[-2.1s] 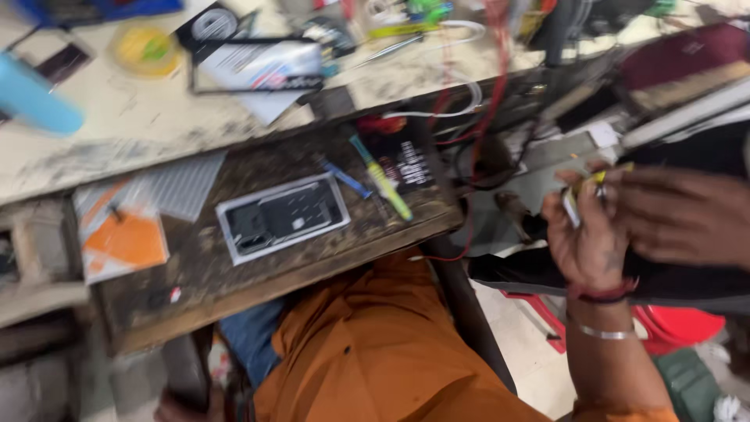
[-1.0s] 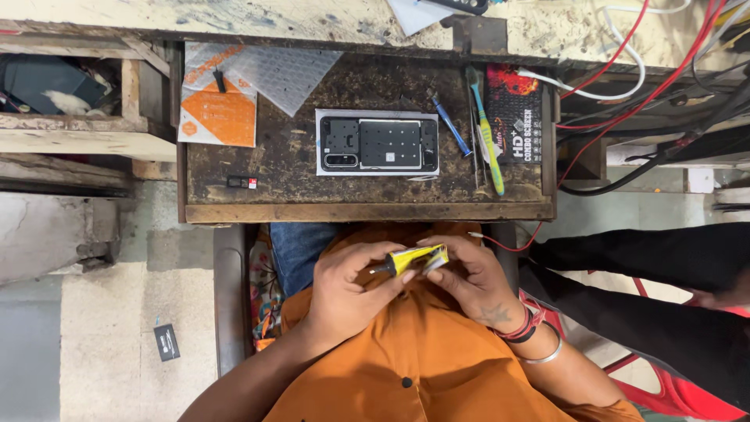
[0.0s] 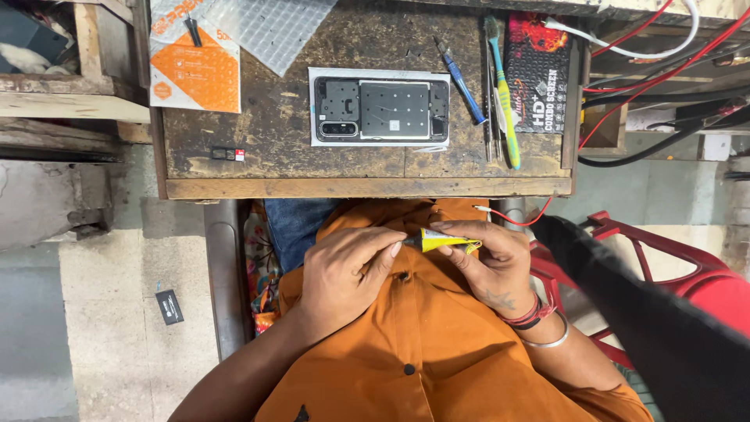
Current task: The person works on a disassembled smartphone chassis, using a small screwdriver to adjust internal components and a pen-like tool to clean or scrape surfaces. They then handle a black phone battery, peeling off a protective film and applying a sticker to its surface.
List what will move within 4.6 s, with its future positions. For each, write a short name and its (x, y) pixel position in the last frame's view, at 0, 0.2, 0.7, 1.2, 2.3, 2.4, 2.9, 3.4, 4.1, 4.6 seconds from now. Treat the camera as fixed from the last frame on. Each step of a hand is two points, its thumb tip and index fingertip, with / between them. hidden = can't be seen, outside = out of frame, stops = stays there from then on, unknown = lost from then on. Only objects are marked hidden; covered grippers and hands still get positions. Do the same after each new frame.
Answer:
yellow glue tube: (445, 241) (446, 242) (442, 245) (444, 243) (444, 233) (445, 232) (466, 213) (451, 218) (480, 172) (582, 79)
left hand: (398, 246)/(396, 235) (399, 249)/(392, 240) (404, 257)/(394, 250) (407, 255)/(394, 246) (402, 246)/(386, 240) (402, 246)/(387, 239) (390, 237)/(377, 236) (378, 235)/(369, 233) (358, 231)/(358, 226) (340, 190)/(331, 150)
right hand: (444, 248)/(447, 230) (445, 248)/(446, 230) (444, 249)/(442, 232) (444, 249)/(442, 229) (447, 240)/(448, 221) (448, 238)/(450, 220) (465, 224)/(468, 204) (453, 226)/(453, 209) (482, 181)/(471, 164) (579, 89)/(592, 66)

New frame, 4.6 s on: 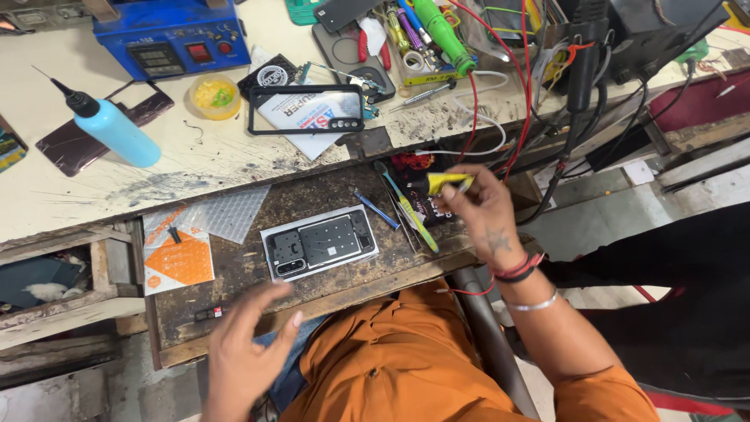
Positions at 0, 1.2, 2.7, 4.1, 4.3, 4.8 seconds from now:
yellow glue tube: (445, 182) (423, 111) stops
small blue screwdriver: (376, 210) (376, 210) (398, 211) hidden hidden hidden
left hand: (299, 314)/(285, 285) (294, 282)/(264, 230) (297, 287)/(272, 233) stops
right hand: (446, 188)/(450, 172) (427, 192)/(431, 175) (403, 216)/(394, 206) (370, 229)/(361, 227) (370, 219)/(367, 216) (370, 219)/(367, 217)

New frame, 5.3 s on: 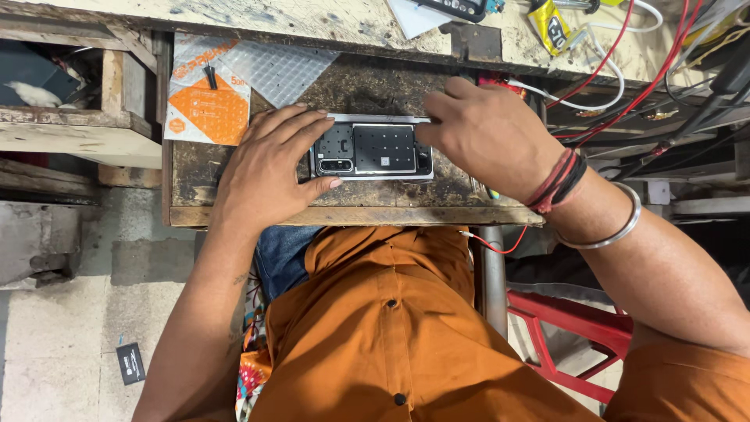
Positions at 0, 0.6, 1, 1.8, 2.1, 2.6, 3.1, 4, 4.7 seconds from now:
small blue screwdriver: hidden hidden (445, 131) (463, 132) (462, 133) (462, 132) (464, 133) (465, 133) (470, 131)
left hand: (337, 188)/(328, 118) (336, 187)/(327, 119) (345, 176)/(339, 132) (413, 145)/(412, 137) (416, 144)/(411, 134) (419, 143)/(412, 138) (415, 143)/(413, 139) stops
right hand: (448, 137)/(438, 134) (455, 132)/(442, 125) (465, 135)/(445, 128) (459, 129)/(465, 121) (458, 132)/(463, 122) (457, 132)/(463, 122) (459, 133)/(466, 123) (460, 132)/(466, 121) (467, 135)/(472, 122)

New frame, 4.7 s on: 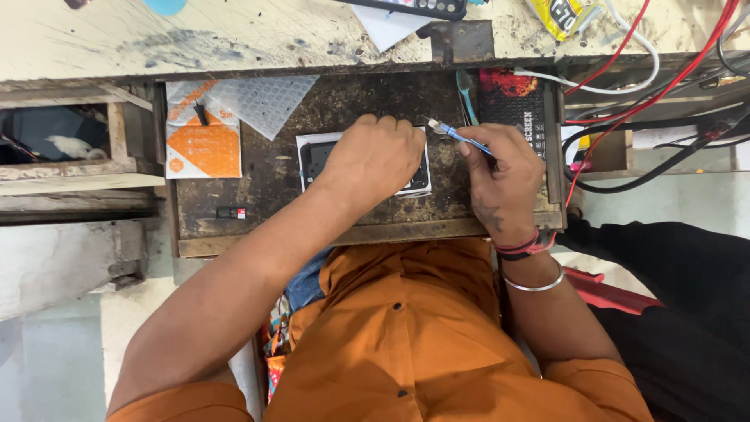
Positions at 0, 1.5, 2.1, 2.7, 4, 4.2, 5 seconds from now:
small blue screwdriver: (464, 138) (467, 116) (436, 114) (433, 116) (444, 121) (446, 110) (443, 108)
left hand: (406, 155)/(402, 149) (340, 154)/(337, 141) stops
right hand: (462, 143)/(465, 130) (441, 118)/(480, 88) (427, 123)/(432, 89) (411, 130)/(414, 102) (419, 129)/(424, 96) (429, 114)/(433, 74) (431, 112)/(448, 65)

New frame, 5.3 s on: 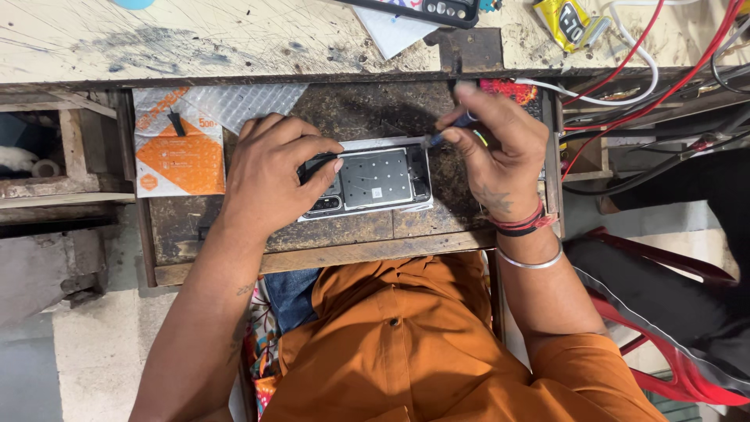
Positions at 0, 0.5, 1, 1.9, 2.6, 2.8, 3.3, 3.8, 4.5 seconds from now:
small blue screwdriver: (455, 125) (465, 118) (395, 114) (450, 123) (431, 135) (438, 133) (440, 135) (432, 137) (438, 134)
right hand: (437, 129)/(457, 85) (462, 118)/(487, 72) (396, 104)/(416, 78) (438, 118)/(467, 83) (421, 141)/(424, 120) (416, 135)/(435, 115) (423, 138)/(440, 114) (412, 138)/(419, 121) (413, 138)/(426, 111)

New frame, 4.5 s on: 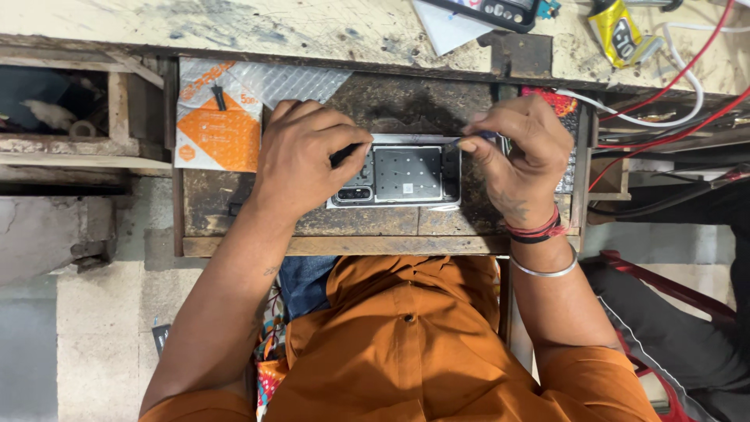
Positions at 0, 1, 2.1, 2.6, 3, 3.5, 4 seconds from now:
small blue screwdriver: (483, 135) (478, 137) (481, 138) (495, 123) (493, 128) (492, 142) (487, 150)
left hand: (365, 146)/(362, 141) (291, 159)/(284, 151) (294, 185)/(289, 166) (432, 171)/(430, 138) (438, 161)/(429, 156) (241, 171)/(242, 162) (255, 180)/(251, 168)
right hand: (456, 136)/(474, 110) (486, 126)/(492, 99) (462, 135)/(480, 105) (495, 120)/(516, 81) (501, 128)/(525, 92) (480, 135)/(508, 101) (473, 146)/(495, 116)

